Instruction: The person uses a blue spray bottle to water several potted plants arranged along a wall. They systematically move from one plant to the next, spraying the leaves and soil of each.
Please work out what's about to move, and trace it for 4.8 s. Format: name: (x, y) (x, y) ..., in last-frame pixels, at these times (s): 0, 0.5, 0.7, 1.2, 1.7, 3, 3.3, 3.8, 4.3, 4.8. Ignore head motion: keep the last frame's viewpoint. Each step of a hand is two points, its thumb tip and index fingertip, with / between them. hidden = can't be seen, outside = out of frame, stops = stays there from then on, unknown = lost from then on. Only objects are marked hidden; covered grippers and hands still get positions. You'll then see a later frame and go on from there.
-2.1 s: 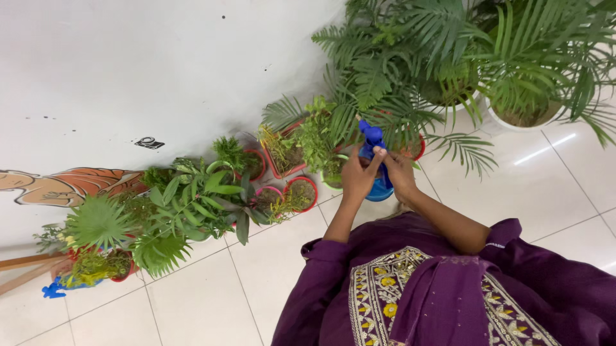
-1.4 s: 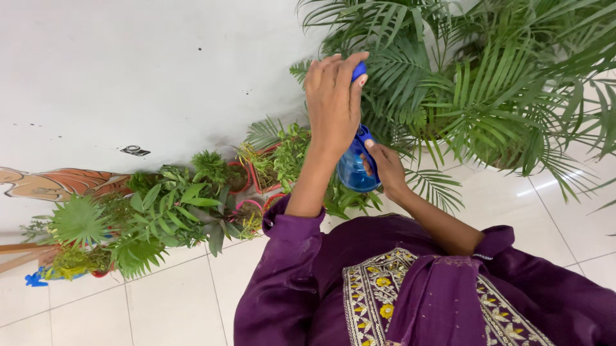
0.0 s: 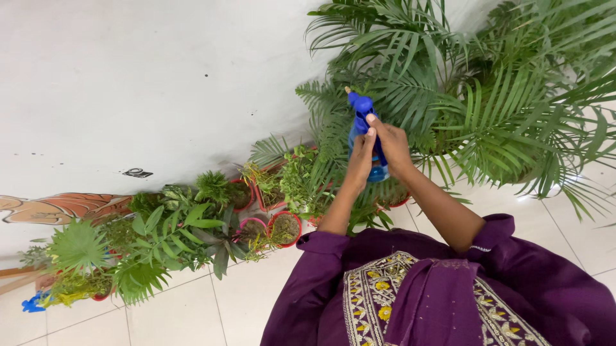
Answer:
blue spray bottle: (367, 131) (380, 124) (386, 122) (393, 122) (377, 130) (353, 136) (363, 143) (382, 134) (388, 144) (365, 148)
left hand: (369, 131)/(375, 138) (385, 125)/(388, 125) (390, 121)/(394, 123) (392, 123)/(395, 131) (375, 132)/(381, 136) (356, 135)/(363, 142) (364, 143)/(370, 150) (385, 137)/(384, 143) (393, 126)/(386, 103) (377, 69)/(372, 47)
right hand: (373, 119)/(370, 138) (395, 109)/(388, 124) (398, 110)/(397, 126) (398, 119)/(394, 133) (382, 133)/(376, 143) (362, 132)/(354, 143) (368, 143)/(362, 155) (388, 128)/(382, 138) (394, 136)/(389, 152) (371, 141)/(360, 148)

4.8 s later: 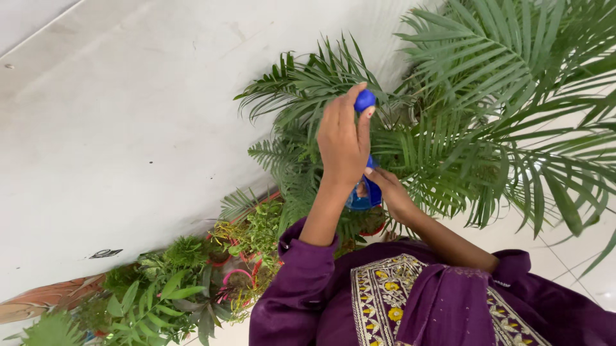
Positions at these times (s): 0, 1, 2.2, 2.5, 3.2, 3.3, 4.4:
blue spray bottle: (367, 181) (381, 158) (352, 174) (349, 176) (347, 167) (345, 166) (338, 169)
left hand: (369, 110)/(361, 90) (390, 167)/(386, 173) (362, 174)/(360, 177) (360, 174)/(360, 179) (359, 170)/(355, 177) (357, 169)/(353, 175) (351, 175)/(344, 179)
right hand: (370, 170)/(360, 177) (394, 149)/(386, 162) (355, 175)/(355, 184) (353, 172)/(352, 186) (352, 167)/(349, 176) (349, 166)/(346, 176) (344, 170)/(340, 181)

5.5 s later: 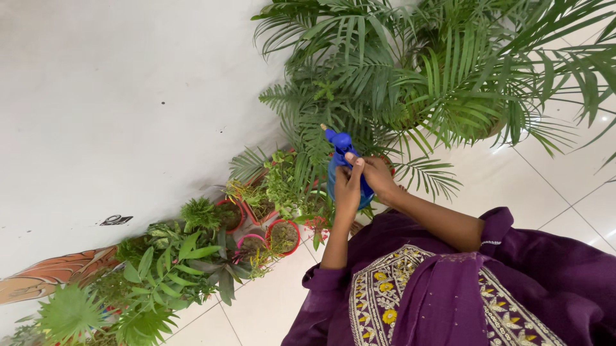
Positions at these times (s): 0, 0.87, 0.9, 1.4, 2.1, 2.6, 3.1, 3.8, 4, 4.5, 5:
blue spray bottle: (346, 161) (344, 164) (344, 164) (362, 158) (363, 162) (345, 170) (351, 179) (342, 189) (340, 187) (339, 193) (344, 197)
left hand: (358, 161)/(354, 171) (358, 165)/(354, 175) (358, 164)/(354, 175) (377, 159)/(370, 171) (373, 167)/(370, 174) (357, 179)/(354, 180) (361, 181)/(360, 186) (351, 188)/(350, 192) (348, 191)/(348, 193) (349, 197)/(348, 202) (353, 197)/(353, 203)
right hand: (350, 157)/(350, 172) (350, 158)/(352, 174) (350, 158)/(353, 173) (369, 150)/(367, 166) (366, 162)/(365, 173) (347, 173)/(352, 184) (353, 177)/(355, 190) (343, 188)/(347, 198) (341, 191)/(345, 198) (343, 193)/(345, 205) (346, 193)/(348, 204)

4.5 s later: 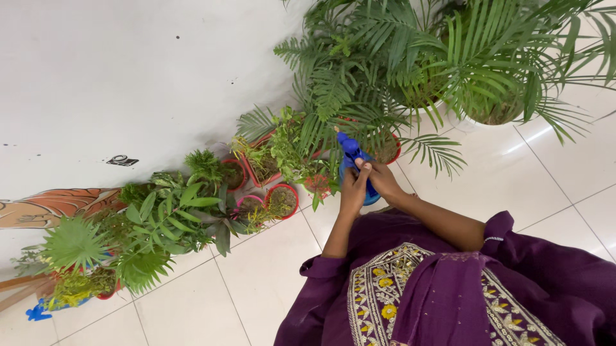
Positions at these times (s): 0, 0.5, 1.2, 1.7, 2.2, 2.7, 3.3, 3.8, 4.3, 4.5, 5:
blue spray bottle: (356, 161) (360, 166) (386, 164) (392, 161) (379, 158) (390, 160) (390, 163) (394, 133) (395, 122) (397, 119) (407, 111)
left hand: (366, 166)/(363, 173) (370, 167)/(368, 175) (390, 165)/(389, 172) (391, 161)/(390, 162) (385, 160)/(381, 164) (387, 153)/(375, 154) (398, 108)/(390, 85) (397, 113)/(381, 89) (395, 126)/(392, 131) (397, 126)/(393, 126) (419, 118)/(405, 119)
right hand: (360, 161)/(359, 175) (364, 163)/(363, 175) (383, 164)/(385, 174) (386, 160)/(387, 172) (378, 159)/(379, 169) (390, 153)/(387, 165) (395, 152)/(386, 164) (398, 123)/(386, 130) (403, 115)/(395, 127) (406, 115)/(397, 125) (418, 107)/(409, 120)

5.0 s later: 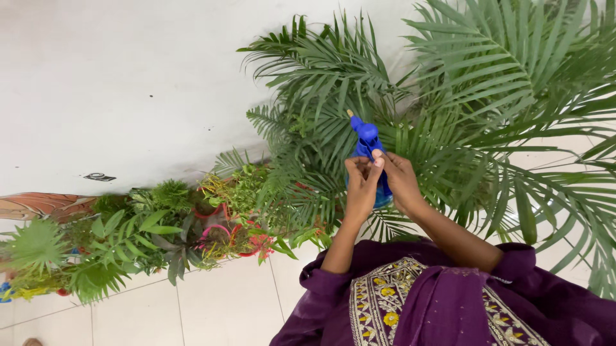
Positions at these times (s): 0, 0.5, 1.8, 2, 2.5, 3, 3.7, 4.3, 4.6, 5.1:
blue spray bottle: (369, 155) (357, 153) (362, 144) (363, 138) (365, 135) (333, 133) (350, 126) (355, 126) (360, 131) (368, 136)
left hand: (378, 162)/(368, 161) (367, 161)/(354, 160) (373, 153)/(362, 154) (374, 152)/(366, 147) (367, 116)/(357, 91) (329, 38)/(318, 9) (349, 119)/(336, 126) (348, 126)/(352, 149) (364, 134)/(377, 144) (379, 138)/(384, 153)
right hand: (377, 152)/(370, 163) (362, 154)/(354, 161) (367, 144)/(360, 155) (378, 134)/(366, 145) (380, 122)/(369, 141) (344, 125)/(338, 142) (356, 122)/(347, 132) (364, 121)/(357, 134) (370, 128)/(362, 137) (379, 134)/(371, 146)

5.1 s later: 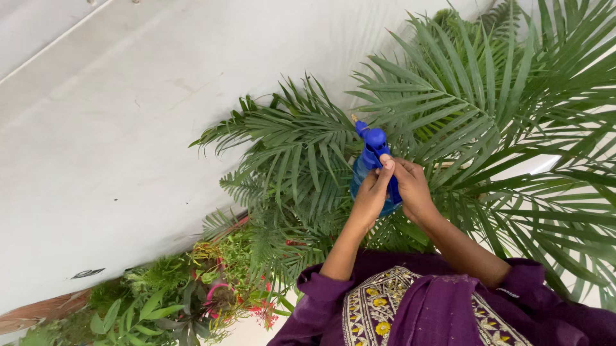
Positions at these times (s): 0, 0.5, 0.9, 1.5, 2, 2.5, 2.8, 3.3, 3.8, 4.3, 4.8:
blue spray bottle: (375, 162) (378, 165) (380, 167) (352, 163) (352, 166) (355, 169) (355, 171) (367, 174) (371, 178) (400, 183) (433, 176)
left hand: (387, 163)/(394, 176) (392, 166)/(395, 178) (394, 171)/(392, 183) (362, 170)/(366, 173) (361, 172)/(364, 179) (366, 178)/(366, 182) (365, 178)/(369, 180) (380, 179)/(377, 191) (383, 183)/(379, 196) (415, 188)/(412, 194) (454, 184)/(445, 191)
right hand: (387, 159)/(380, 170) (391, 160)/(383, 173) (393, 164)/(384, 174) (361, 163)/(353, 174) (361, 167)/(352, 174) (363, 170)/(356, 179) (364, 172)/(356, 180) (377, 172)/(369, 186) (379, 177)/(372, 190) (408, 179)/(402, 197) (444, 172)/(435, 188)

